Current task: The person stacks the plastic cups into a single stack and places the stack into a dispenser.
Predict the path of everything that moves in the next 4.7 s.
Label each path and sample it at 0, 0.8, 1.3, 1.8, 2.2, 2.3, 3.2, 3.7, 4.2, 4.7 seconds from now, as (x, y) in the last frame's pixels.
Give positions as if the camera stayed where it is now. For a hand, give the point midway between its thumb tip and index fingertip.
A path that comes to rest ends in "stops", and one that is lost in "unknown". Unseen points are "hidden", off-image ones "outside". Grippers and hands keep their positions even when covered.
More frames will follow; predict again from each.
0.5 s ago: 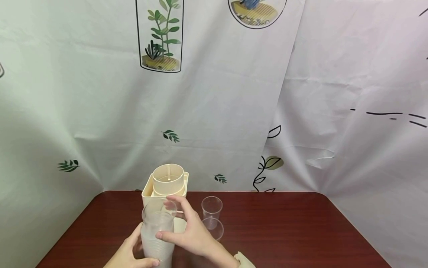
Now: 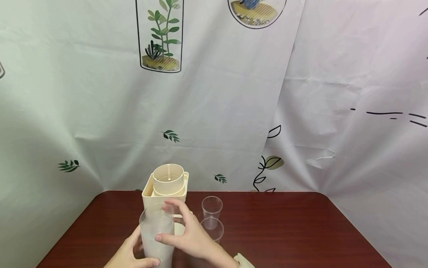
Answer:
right hand: (156, 221) (158, 223) (159, 223) (174, 221) (191, 220) (194, 221) (212, 230) (209, 234) (206, 238) (205, 236)

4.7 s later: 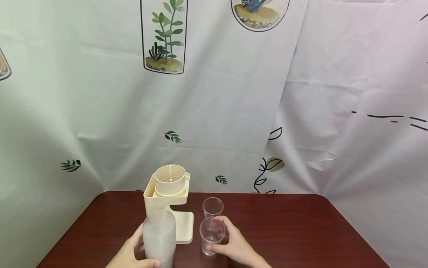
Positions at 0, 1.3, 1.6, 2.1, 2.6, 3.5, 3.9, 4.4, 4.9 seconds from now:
clear plastic cup: (211, 235) (202, 218) (198, 213) (193, 210) (189, 209) (173, 217) (169, 218) (165, 219) (165, 218)
right hand: (206, 237) (195, 219) (192, 215) (189, 211) (184, 212) (173, 217) (167, 216) (163, 216) (163, 213)

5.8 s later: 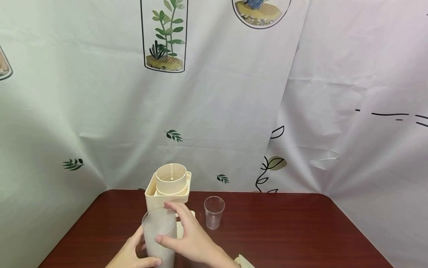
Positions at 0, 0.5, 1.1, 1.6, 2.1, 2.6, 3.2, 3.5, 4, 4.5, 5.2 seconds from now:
right hand: (156, 222) (158, 219) (157, 222) (160, 221) (173, 219) (192, 217) (221, 214) (224, 213) (218, 212) (212, 211) (211, 210)

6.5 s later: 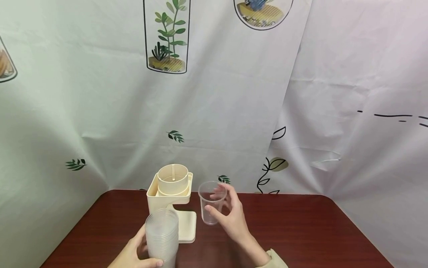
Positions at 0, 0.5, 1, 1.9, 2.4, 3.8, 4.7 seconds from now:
clear plastic cup: (211, 202) (203, 195) (196, 191) (172, 209) (166, 214) (162, 225) hidden
right hand: (209, 197) (199, 195) (193, 195) (173, 205) (165, 210) (162, 230) (167, 247)

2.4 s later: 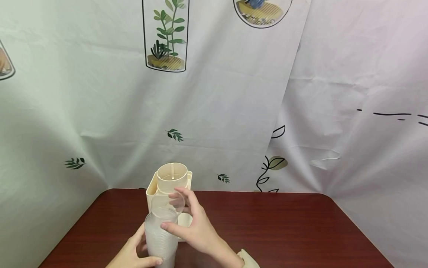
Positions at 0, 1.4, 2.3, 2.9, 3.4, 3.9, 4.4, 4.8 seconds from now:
stack of clear plastic cups: (161, 239) (161, 236) (163, 234) (175, 199) (178, 148) (176, 136) (174, 152) (175, 159)
clear plastic cup: (165, 212) (161, 224) hidden hidden hidden hidden hidden hidden
left hand: (154, 240) (152, 241) (151, 246) (160, 207) (162, 158) (162, 143) (161, 159) (162, 168)
right hand: (164, 209) (162, 228) (167, 245) (178, 205) (183, 158) (179, 144) (178, 158) (178, 166)

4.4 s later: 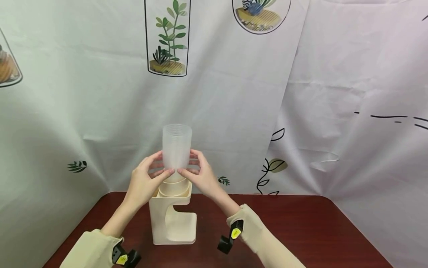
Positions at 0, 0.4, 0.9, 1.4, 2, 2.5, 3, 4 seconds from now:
stack of clear plastic cups: (176, 154) (176, 161) (174, 162) (173, 164) (173, 165) (173, 166) (173, 168) (173, 174)
left hand: (163, 161) (163, 170) (161, 170) (160, 173) (152, 174) (148, 185) stops
right hand: (179, 160) (179, 168) (180, 170) (179, 172) (180, 148) (157, 150) (155, 154) (155, 165)

